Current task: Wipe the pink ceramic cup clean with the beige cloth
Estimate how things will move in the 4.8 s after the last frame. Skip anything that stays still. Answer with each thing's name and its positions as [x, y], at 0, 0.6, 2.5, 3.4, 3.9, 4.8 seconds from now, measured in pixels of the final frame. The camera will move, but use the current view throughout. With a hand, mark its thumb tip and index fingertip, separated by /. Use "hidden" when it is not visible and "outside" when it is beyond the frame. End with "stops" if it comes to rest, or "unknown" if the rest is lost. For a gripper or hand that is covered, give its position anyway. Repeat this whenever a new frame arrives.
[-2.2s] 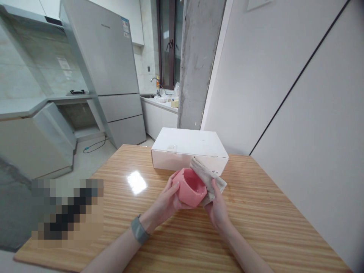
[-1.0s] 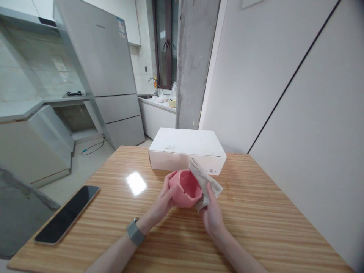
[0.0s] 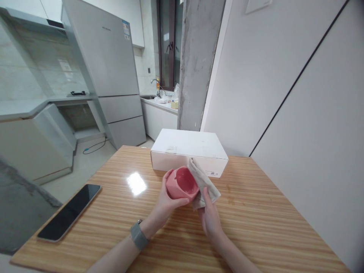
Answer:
pink ceramic cup: [183, 185] [192, 198] [182, 185] [185, 182] [184, 185] [189, 189]
left hand: [189, 199]/[172, 169] [189, 208]/[186, 177] [189, 200]/[175, 172] [169, 175]/[188, 177] [174, 180]/[182, 177] [181, 191]/[181, 173]

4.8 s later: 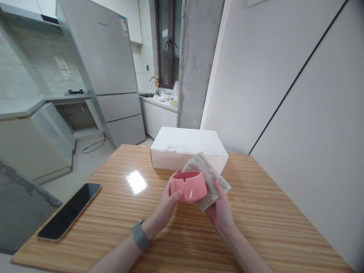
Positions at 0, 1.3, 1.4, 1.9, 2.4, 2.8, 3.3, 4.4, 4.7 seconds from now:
left hand: [181, 189]/[182, 171] [184, 188]/[179, 169] [180, 188]/[180, 170] [183, 186]/[178, 171] [178, 180]/[174, 169] [187, 193]/[182, 170] [183, 186]/[183, 173] [184, 194]/[180, 168] [183, 188]/[178, 168]
right hand: [214, 177]/[202, 173] [213, 176]/[203, 173] [212, 178]/[201, 173] [208, 180]/[199, 176] [209, 180]/[201, 175] [213, 176]/[202, 173] [210, 181]/[203, 174] [210, 179]/[200, 173] [209, 183]/[203, 175]

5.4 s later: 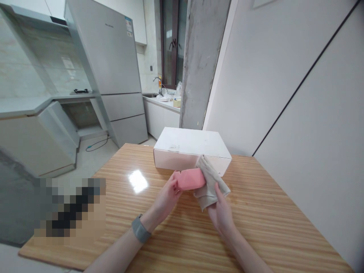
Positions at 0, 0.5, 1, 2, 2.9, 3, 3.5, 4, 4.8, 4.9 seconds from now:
pink ceramic cup: [191, 180] [189, 184] [187, 183] [188, 185] [184, 183] [188, 182] [190, 187] [185, 184] [191, 186] [190, 187]
beige cloth: [212, 182] [212, 183] [208, 184] [210, 183] [204, 187] [208, 185] [211, 183] [207, 186] [211, 184] [210, 184]
left hand: [179, 178]/[184, 172] [181, 188]/[184, 170] [186, 188]/[176, 169] [181, 186]/[181, 169] [178, 178]/[178, 169] [177, 177]/[181, 169] [184, 193]/[185, 172] [185, 186]/[179, 172] [186, 192]/[181, 172] [184, 190]/[182, 172]
right hand: [215, 181]/[208, 175] [217, 181]/[205, 176] [211, 185]/[204, 179] [211, 183]/[201, 177] [205, 190]/[203, 183] [208, 186]/[206, 180] [213, 181]/[202, 175] [209, 186]/[203, 179] [212, 180]/[201, 176] [212, 181]/[201, 176]

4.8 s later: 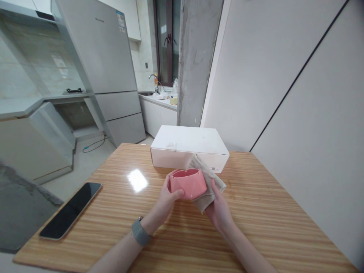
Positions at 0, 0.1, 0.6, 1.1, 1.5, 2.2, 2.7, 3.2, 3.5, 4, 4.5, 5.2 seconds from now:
left hand: [184, 190]/[179, 170] [182, 188]/[180, 170] [184, 183]/[173, 171] [179, 179]/[177, 168] [180, 187]/[182, 169] [178, 180]/[175, 169] [174, 177]/[180, 168] [180, 182]/[182, 171] [181, 181]/[176, 167] [174, 177]/[173, 165] [180, 184]/[180, 168] [175, 177]/[175, 166]

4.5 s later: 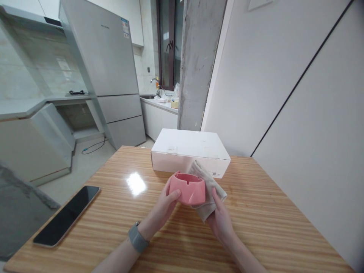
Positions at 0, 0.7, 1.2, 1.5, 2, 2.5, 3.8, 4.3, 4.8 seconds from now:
pink ceramic cup: [188, 189] [183, 187] [193, 191] [192, 194] [184, 188] [193, 189] [194, 198] [188, 196] [194, 202]
beige cloth: [209, 189] [207, 190] [213, 186] [211, 186] [206, 190] [213, 187] [214, 182] [209, 188] [206, 181]
left hand: [180, 189]/[181, 172] [176, 182]/[175, 171] [182, 191]/[181, 172] [184, 202]/[187, 175] [180, 189]/[176, 172] [181, 188]/[183, 173] [195, 212]/[187, 178] [188, 200]/[185, 179] [199, 230]/[190, 180]
right hand: [212, 185]/[201, 180] [211, 186]/[204, 180] [213, 183]/[204, 179] [211, 185]/[200, 181] [210, 187]/[201, 181] [214, 184]/[206, 179] [216, 185]/[207, 178] [208, 193]/[204, 185] [208, 186]/[198, 185]

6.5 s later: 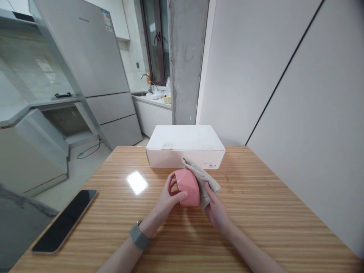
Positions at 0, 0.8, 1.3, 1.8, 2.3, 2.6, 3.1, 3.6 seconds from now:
left hand: [187, 193]/[180, 173] [185, 188]/[178, 173] [196, 210]/[185, 173] [180, 184]/[178, 170] [194, 205]/[179, 170] [193, 201]/[179, 173] [189, 195]/[180, 171] [194, 205]/[179, 171]
right hand: [204, 180]/[196, 175] [203, 185]/[195, 179] [206, 179]/[196, 175] [203, 189]/[196, 182] [208, 179]/[198, 173] stops

